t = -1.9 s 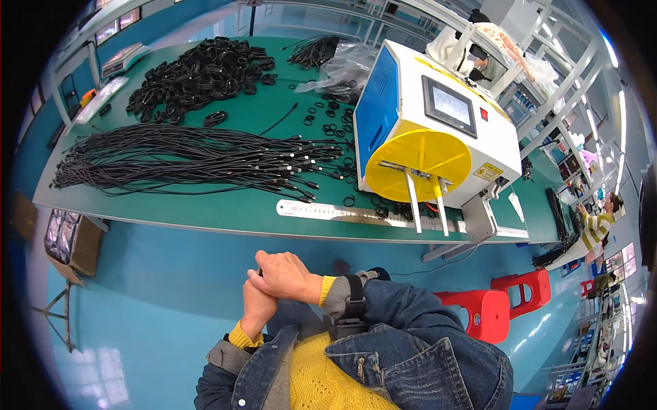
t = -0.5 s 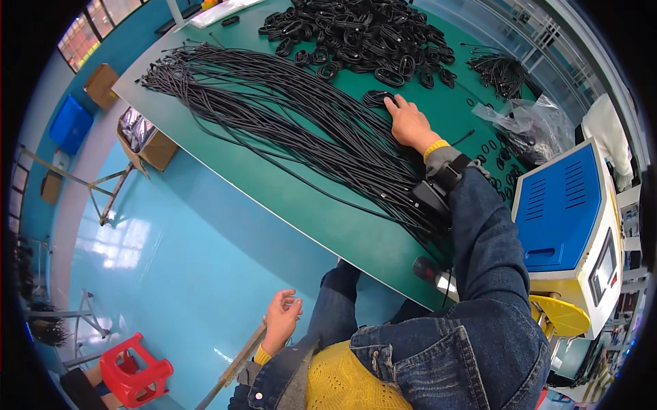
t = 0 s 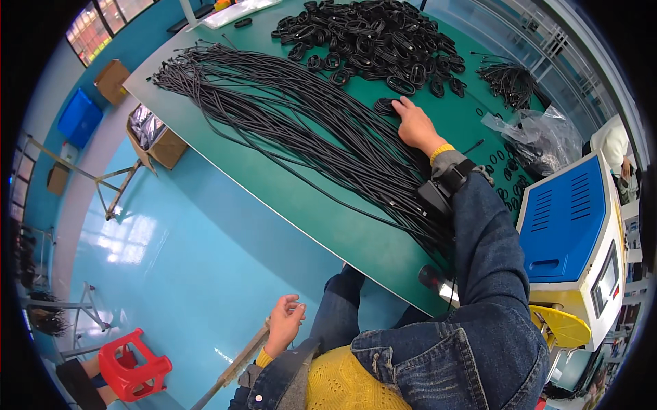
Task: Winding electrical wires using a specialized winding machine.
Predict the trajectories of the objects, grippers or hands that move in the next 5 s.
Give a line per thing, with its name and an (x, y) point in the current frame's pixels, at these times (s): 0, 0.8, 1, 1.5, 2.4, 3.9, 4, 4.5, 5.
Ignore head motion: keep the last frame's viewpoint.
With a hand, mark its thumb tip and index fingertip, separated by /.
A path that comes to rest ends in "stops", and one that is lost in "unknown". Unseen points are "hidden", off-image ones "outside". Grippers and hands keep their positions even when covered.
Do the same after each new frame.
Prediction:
black cable with silver plugs: hidden hidden hidden hidden hidden (534, 310) (537, 322) (535, 316) (528, 343)
right hand: (402, 119)/(396, 97) (398, 53)/(409, 53) (368, 107)/(375, 103) (363, 172)/(371, 171) (417, 368)/(418, 360) (537, 327)/(538, 326) (532, 334)/(532, 332) (470, 376)/(464, 376) (463, 376)/(457, 376)

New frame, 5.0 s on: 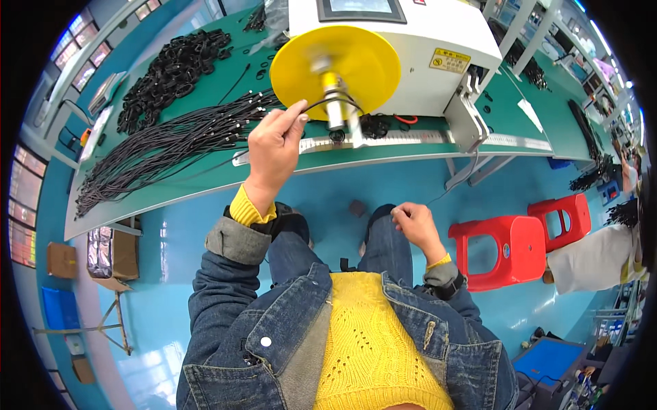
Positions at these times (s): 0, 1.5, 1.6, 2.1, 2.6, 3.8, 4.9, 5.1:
black cable with silver plugs: (313, 106) (339, 120) (342, 114) (341, 112) (344, 120) (336, 125) (333, 212) (332, 214)
left hand: (305, 118)/(303, 105) (338, 137)/(332, 121) (337, 129)/(334, 112) (331, 134)/(329, 113) (331, 131)/(320, 91) (317, 136)/(319, 99) (331, 192)/(333, 201) (350, 202)/(354, 217)
right hand: (395, 211)/(395, 217) (357, 133)/(364, 141) (358, 132)/(367, 139) (352, 132)/(364, 142) (346, 131)/(372, 86) (338, 147)/(360, 95) (341, 199)/(343, 189) (337, 206)/(339, 194)

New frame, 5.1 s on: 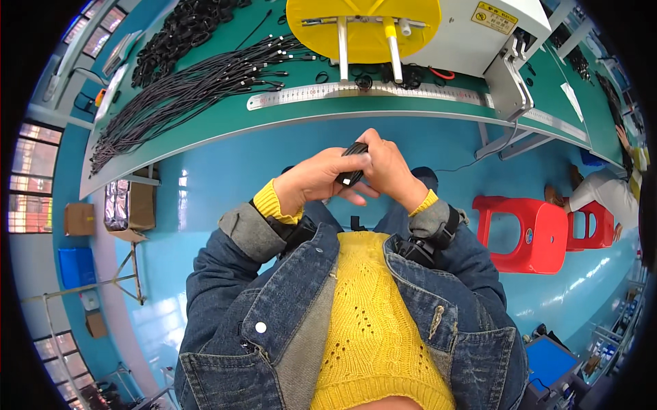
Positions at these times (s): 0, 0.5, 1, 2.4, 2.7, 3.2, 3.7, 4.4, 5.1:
black cable with silver plugs: (352, 164) (350, 176) (349, 178) (327, 84) (334, 118) (346, 140) (357, 156) hidden hidden
black rubber band: hidden hidden hidden (386, 93) (363, 125) (382, 131) (362, 167) hidden hidden
left hand: (373, 153)/(376, 170) (366, 182)/(361, 194) (358, 190)/(355, 195) (349, 87)/(349, 85) (359, 126)/(357, 122) (365, 157)/(361, 151) (370, 174)/(365, 161) (368, 193)/(365, 191) (223, 101)/(219, 97)
right hand: (359, 156)/(361, 144) (351, 162)/(351, 154) (352, 172)/(347, 160) (392, 92)/(385, 96) (366, 126)/(363, 128) (381, 142)/(371, 130) (359, 163)/(360, 142) (344, 174)/(361, 170) (366, 189)/(368, 192)

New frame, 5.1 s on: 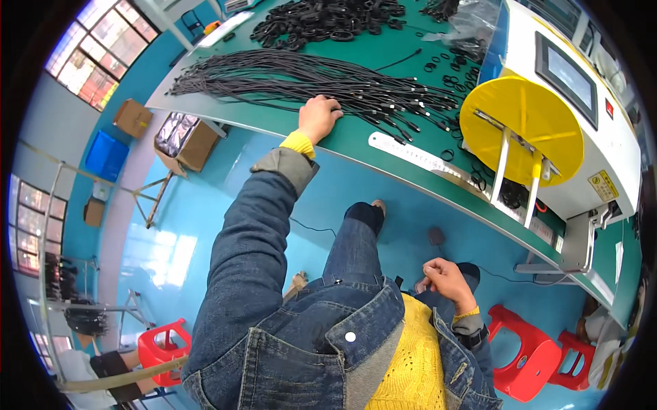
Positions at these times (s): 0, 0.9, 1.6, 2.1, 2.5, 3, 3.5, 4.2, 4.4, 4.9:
black cable with silver plugs: hidden (484, 251) (500, 134) (483, 135) (484, 137) (504, 159) (517, 181) (506, 179) (506, 180) (493, 222)
left hand: (338, 116)/(336, 109) (470, 253)/(483, 249) (495, 138)/(494, 136) (477, 138)/(480, 133) (470, 143)/(472, 133) (476, 157)/(486, 141) (494, 184)/(508, 169) (502, 178)/(511, 137) (502, 182)/(508, 149) (490, 231)/(486, 216)
right hand: (424, 269)/(423, 272) (504, 259)/(521, 247) (527, 170)/(529, 173) (496, 260)/(496, 260) outside unknown

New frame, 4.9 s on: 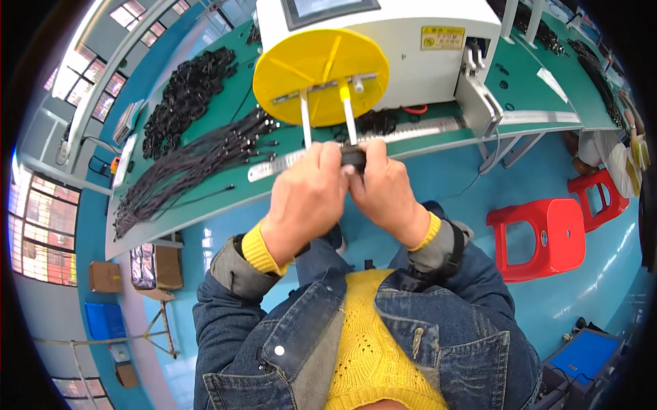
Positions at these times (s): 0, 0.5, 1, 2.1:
black cable with silver plugs: (349, 159) (347, 224) (350, 238) (333, 226)
left hand: (348, 168)/(331, 160) (351, 186)/(372, 208) (373, 236)/(361, 248) (348, 240)/(345, 243)
right hand: (349, 163)/(360, 142) (353, 204)/(361, 197) (364, 221)/(366, 210) (349, 225)/(344, 218)

